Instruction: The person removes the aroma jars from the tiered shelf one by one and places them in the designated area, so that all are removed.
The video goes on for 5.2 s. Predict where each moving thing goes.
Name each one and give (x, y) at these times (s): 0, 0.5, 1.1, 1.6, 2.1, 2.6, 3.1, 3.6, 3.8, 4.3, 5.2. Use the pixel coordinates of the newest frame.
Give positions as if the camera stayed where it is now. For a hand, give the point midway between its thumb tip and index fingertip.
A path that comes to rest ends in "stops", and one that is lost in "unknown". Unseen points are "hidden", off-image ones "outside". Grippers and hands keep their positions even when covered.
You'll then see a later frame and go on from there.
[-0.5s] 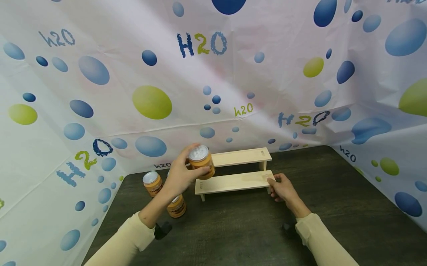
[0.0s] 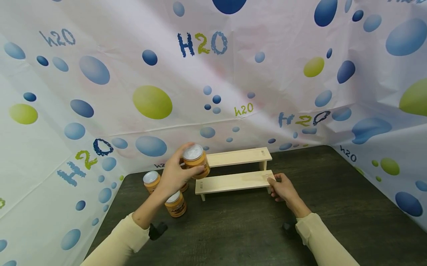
orange aroma jar with silver lid: (196, 162) (191, 161) (185, 162) (181, 162) (176, 163) (168, 164) (158, 168) (150, 172) (147, 174) (144, 176) (142, 182)
left hand: (199, 155) (193, 154) (188, 155) (183, 154) (177, 156) (170, 157) (160, 159) (150, 163) (147, 165) (144, 168) (141, 173)

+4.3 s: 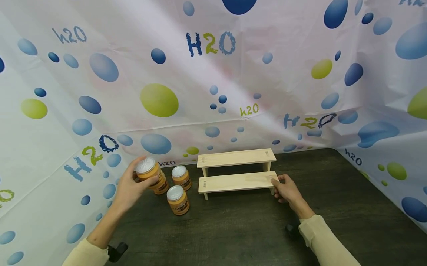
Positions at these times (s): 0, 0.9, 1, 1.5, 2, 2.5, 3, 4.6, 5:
orange aroma jar with silver lid: (149, 174) (147, 179) (146, 180) (146, 185) (146, 188) (146, 190) (146, 192) (149, 199) (149, 200)
left hand: (149, 166) (147, 171) (146, 172) (146, 177) (146, 180) (146, 182) (146, 185) (148, 193) (149, 193)

